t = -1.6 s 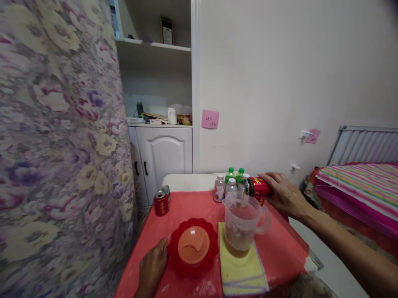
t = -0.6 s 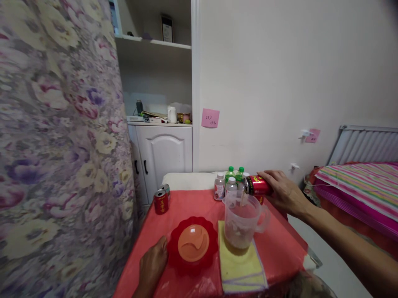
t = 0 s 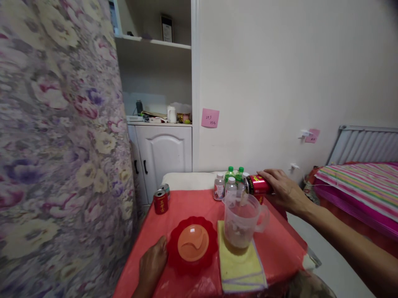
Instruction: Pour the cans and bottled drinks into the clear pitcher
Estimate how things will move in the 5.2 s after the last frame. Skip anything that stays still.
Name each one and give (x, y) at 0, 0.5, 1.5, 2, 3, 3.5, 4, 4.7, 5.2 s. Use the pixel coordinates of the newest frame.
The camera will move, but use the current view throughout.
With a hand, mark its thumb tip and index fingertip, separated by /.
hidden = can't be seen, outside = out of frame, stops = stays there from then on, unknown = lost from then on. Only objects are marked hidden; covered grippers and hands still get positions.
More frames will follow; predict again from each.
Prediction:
red drink can with dark rim: (258, 185) (258, 185) (256, 185) (255, 184) (250, 191) (246, 191) (252, 194) (253, 191) (272, 186)
left hand: (162, 244)/(166, 246) (162, 244)/(166, 247) (162, 244)/(166, 245) (162, 246)/(165, 246) (162, 244)/(165, 248) (162, 245)/(165, 248) (163, 244)/(166, 248) (163, 245)/(165, 248) (161, 240)/(157, 251)
right hand: (267, 187)/(256, 174) (268, 187)/(255, 174) (269, 185)/(253, 174) (266, 183)/(251, 174) (256, 189)/(242, 182) (254, 189)/(240, 184) (258, 189)/(244, 184) (263, 189)/(248, 180) (272, 197)/(266, 183)

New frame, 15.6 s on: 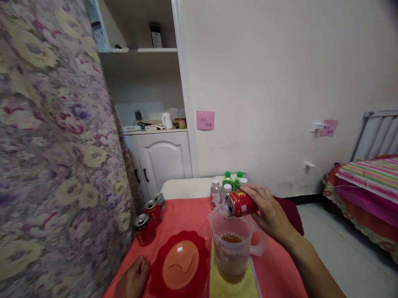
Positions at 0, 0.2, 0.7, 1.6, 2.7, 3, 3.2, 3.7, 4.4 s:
red drink can with silver top: (242, 204) (241, 204) (242, 204) (243, 197) stops
right hand: (253, 205)/(240, 189) (254, 205)/(239, 189) (254, 206)/(238, 190) (255, 198)/(239, 182) (253, 192)/(240, 179) (253, 192)/(240, 178) (254, 191)/(241, 179) (250, 191)/(238, 180) (252, 192)/(238, 181)

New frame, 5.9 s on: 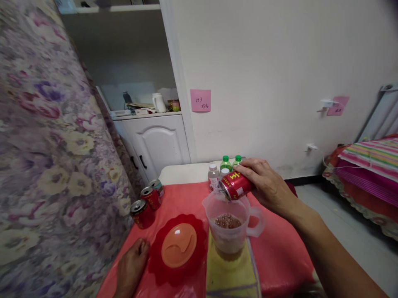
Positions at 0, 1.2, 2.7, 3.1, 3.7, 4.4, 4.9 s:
red drink can with silver top: (237, 183) (240, 182) (238, 188) (238, 186) (234, 182) (229, 185) (231, 196)
right hand: (249, 179)/(234, 168) (251, 175)/(237, 166) (253, 182)/(234, 173) (251, 181)/(233, 172) (248, 177)/(226, 168) (240, 179)/(221, 172) (241, 188)/(224, 180)

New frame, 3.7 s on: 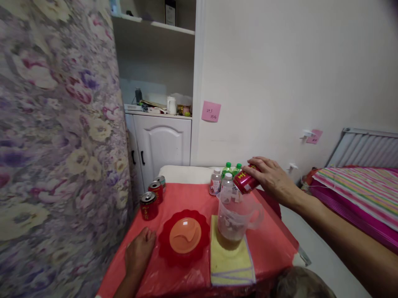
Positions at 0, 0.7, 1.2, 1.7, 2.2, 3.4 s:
red drink can with silver top: (248, 179) (244, 180) (243, 190) (245, 189) (246, 188) (254, 185)
left hand: (153, 231)/(149, 242) (152, 232)/(148, 242) (155, 231)/(147, 242) (162, 236)/(154, 246) (166, 235)/(158, 245) (167, 237)/(159, 249)
right hand: (258, 177)/(242, 168) (253, 177)/(239, 170) (251, 185)/(238, 177) (253, 185)/(240, 178) (255, 186)/(243, 177) (256, 194)/(255, 173)

